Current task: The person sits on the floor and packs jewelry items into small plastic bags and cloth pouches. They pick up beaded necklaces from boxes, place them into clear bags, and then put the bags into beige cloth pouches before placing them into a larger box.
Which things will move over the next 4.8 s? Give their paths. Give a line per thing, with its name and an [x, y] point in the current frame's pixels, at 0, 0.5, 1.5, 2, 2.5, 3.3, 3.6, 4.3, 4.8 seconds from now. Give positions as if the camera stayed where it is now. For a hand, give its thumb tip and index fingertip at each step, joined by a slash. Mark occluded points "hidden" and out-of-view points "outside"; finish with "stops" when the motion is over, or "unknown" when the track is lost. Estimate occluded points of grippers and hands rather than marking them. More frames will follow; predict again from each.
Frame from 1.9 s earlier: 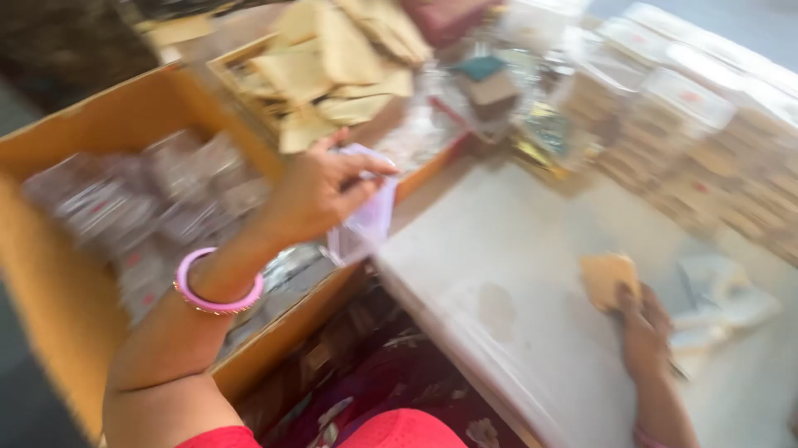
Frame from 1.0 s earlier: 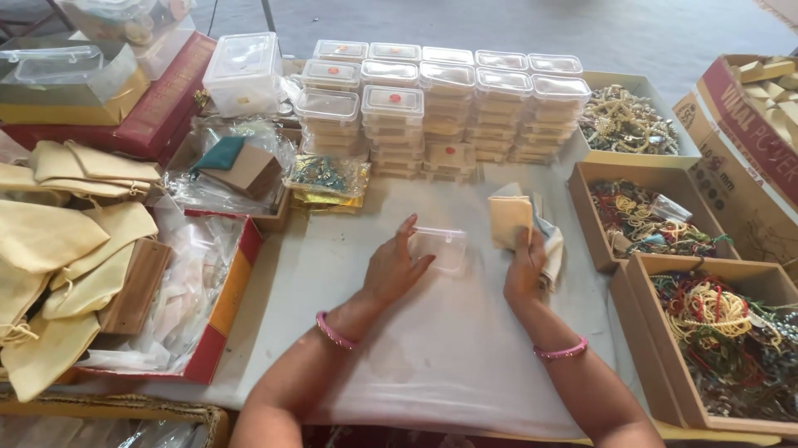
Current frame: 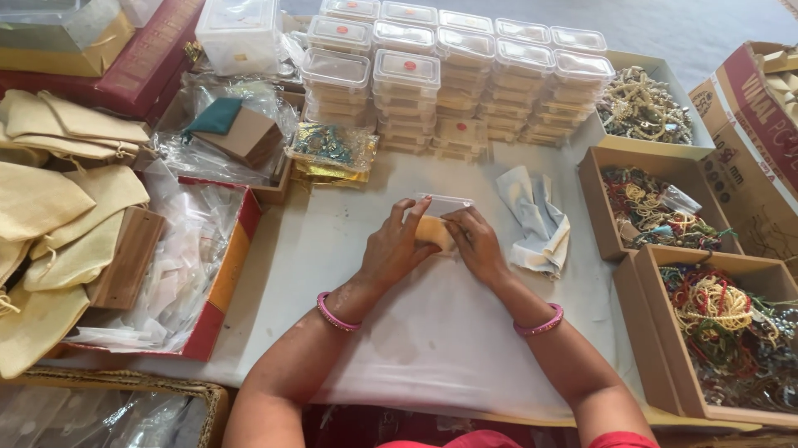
clear plastic box with hinged lid: [443, 227] [445, 230] [439, 236] [431, 229] [435, 229] [438, 232] [437, 232] [467, 190] [471, 123]
folded beige cloth pouch: [434, 233] [438, 240] [436, 242] [432, 232] [435, 231] [439, 235] [438, 234] [467, 193] [470, 124]
left hand: [438, 252]/[424, 197] [436, 238]/[424, 229] [440, 257]/[415, 188] [418, 256]/[424, 225] [425, 263]/[426, 218] [424, 240]/[425, 210] [423, 240]/[426, 212] [430, 250]/[416, 192] [428, 248]/[419, 213]
right hand: [449, 225]/[446, 217] [445, 234]/[444, 228] [462, 231]/[481, 205] [445, 250]/[440, 228] [442, 256]/[445, 220] [450, 244]/[455, 216] [449, 243]/[449, 218] [474, 212]/[485, 189] [488, 143]/[490, 128]

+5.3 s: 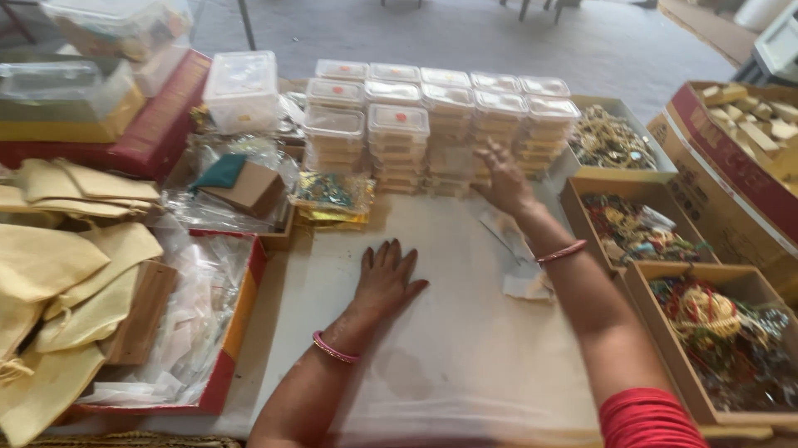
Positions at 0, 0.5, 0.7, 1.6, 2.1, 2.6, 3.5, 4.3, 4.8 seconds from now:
white wiping cloth: [521, 259] [521, 259] [521, 259] [521, 259] [521, 259] [521, 259] [399, 259] [419, 248] [484, 227]
green bead necklace: hidden hidden hidden [759, 303] [756, 305] [476, 294] [467, 267] [443, 254] [429, 247]
left hand: [424, 284]/[413, 251] [412, 290]/[403, 256] [412, 288]/[404, 255] [410, 289]/[401, 256] [410, 287]/[401, 255] [427, 290]/[425, 251] [401, 279]/[397, 274] [401, 250]/[397, 244] [388, 248]/[392, 244]
right hand: [470, 186]/[476, 152] [690, 291]/[700, 252] [714, 312]/[716, 279] outside [777, 293]/[780, 277] [492, 261]/[482, 255] [414, 280]/[406, 248] [460, 261]/[437, 234] [503, 246]/[491, 230]

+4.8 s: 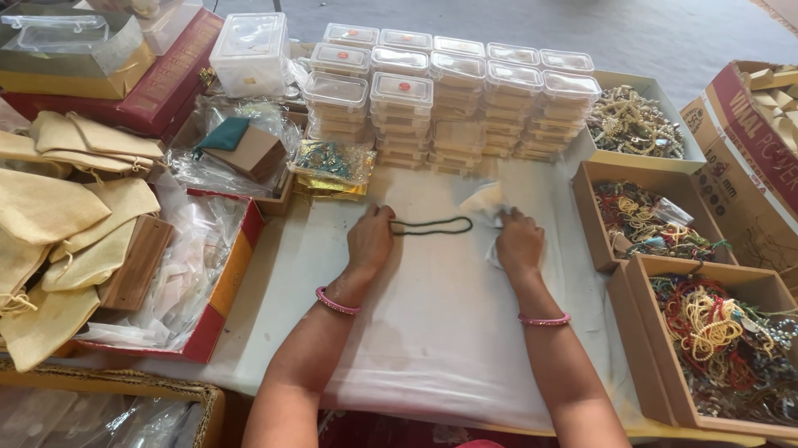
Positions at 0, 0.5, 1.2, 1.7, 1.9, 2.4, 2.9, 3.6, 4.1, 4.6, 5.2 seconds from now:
white wiping cloth: [490, 212] [455, 220] [487, 215] [428, 214] [458, 205] [432, 222] [478, 200] [487, 200] [486, 199] [426, 229] [433, 206]
green bead necklace: [430, 227] [413, 223] [452, 233] [477, 221] [441, 235] [486, 226] [452, 237] [450, 237] [449, 235] [483, 235] [427, 240]
left hand: [389, 224]/[393, 220] [447, 270]/[445, 238] [422, 259]/[431, 249] [423, 252]/[427, 247] [424, 250]/[426, 250] [427, 253]/[427, 247] [429, 250]/[430, 246] [426, 247]/[420, 248] [423, 247]/[418, 247] [418, 246]/[413, 242] [420, 249]/[419, 246]
right hand: [508, 233]/[498, 215] [475, 238]/[457, 222] [487, 235]/[483, 221] [425, 254]/[430, 220] [446, 240]/[457, 213] [439, 247]/[434, 224] [485, 228]/[478, 212] [478, 226]/[498, 209] [460, 236]/[483, 209] [451, 256]/[430, 239] [448, 240]/[442, 214]

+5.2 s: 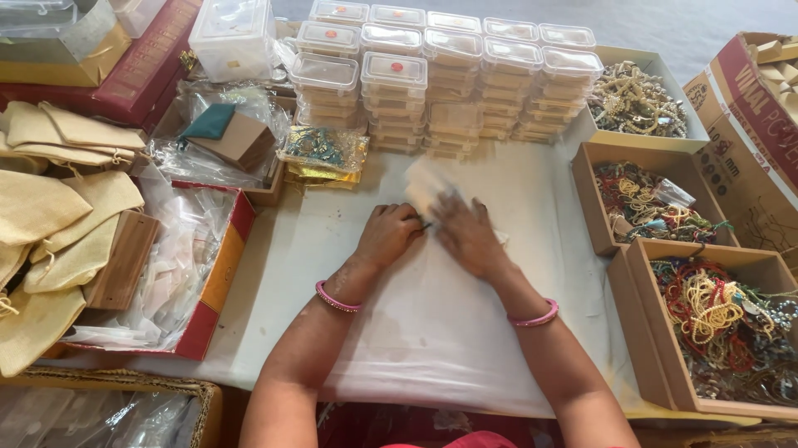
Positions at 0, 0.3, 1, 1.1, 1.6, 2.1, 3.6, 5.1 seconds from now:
white wiping cloth: [433, 190] [495, 186] [530, 218] stops
green bead necklace: [426, 225] [445, 216] [434, 228] [441, 221] [430, 242] [418, 222] [424, 221] [436, 232]
left hand: [419, 235]/[419, 231] [415, 232]/[414, 233] [430, 223]/[425, 219] [424, 222]/[424, 215] [427, 212]/[426, 212] [418, 207]/[427, 201] [420, 222]/[424, 217] [156, 176]/[156, 178]
right hand: [448, 225]/[442, 198] [473, 216]/[483, 195] [447, 229]/[440, 218] [450, 222]/[453, 208] [434, 244]/[431, 237] [425, 253]/[427, 249] [429, 244]/[421, 236] [441, 236]/[438, 221]

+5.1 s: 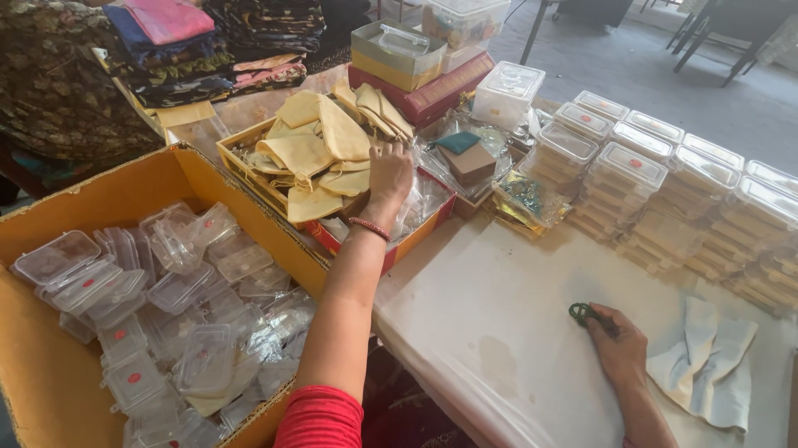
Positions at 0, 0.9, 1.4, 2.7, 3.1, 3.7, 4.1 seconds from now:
green bead necklace: [586, 315] [601, 317] [602, 319] [588, 324] [599, 324] [606, 309] [601, 315]
small clear plastic bag: hidden [601, 294] [608, 303] [590, 320] [601, 317] stops
left hand: [406, 159]/[404, 160] [589, 289]/[604, 276] [598, 308]/[606, 274] [589, 358]/[614, 298] [607, 349]/[621, 292] [595, 305]/[595, 301] [594, 311]/[593, 295]
right hand: [590, 321]/[593, 307] [610, 323]/[605, 314] [616, 313]/[605, 309] [588, 320]/[588, 322] [596, 322]/[594, 321] [599, 320]/[596, 310] [598, 316]/[594, 312]

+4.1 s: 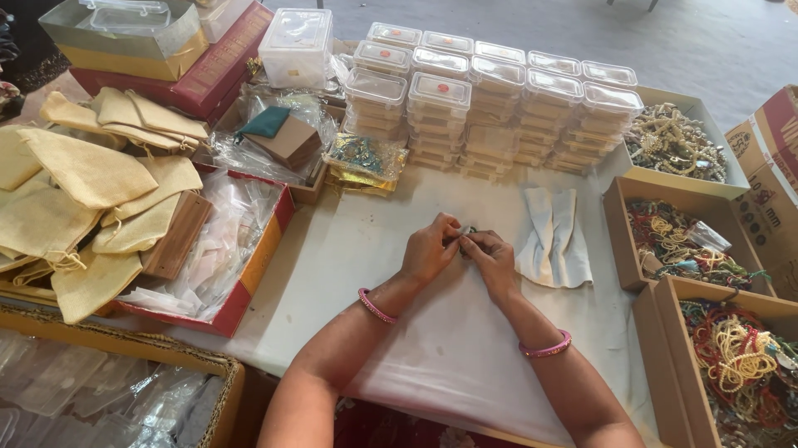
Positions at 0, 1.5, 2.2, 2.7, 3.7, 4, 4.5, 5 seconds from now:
green bead necklace: [468, 238] [466, 258] [473, 227] [465, 236] [459, 241] [437, 211] [461, 241] [474, 240]
small clear plastic bag: [464, 236] [460, 254] [453, 233] [454, 237] [459, 241] [437, 211] [465, 239] [477, 237]
left hand: [461, 239]/[454, 225] [465, 264]/[468, 234] [469, 245]/[455, 213] [467, 248]/[456, 219] [462, 243]/[459, 225] [459, 219]/[438, 199] [385, 215]/[361, 164] [4, 200]/outside
right hand: [466, 240]/[462, 237] [465, 245]/[463, 248] [475, 233]/[475, 223] [463, 247]/[462, 223] [471, 232]/[480, 222] [476, 238]/[493, 217] [477, 229]/[475, 228] [487, 229]/[489, 218]

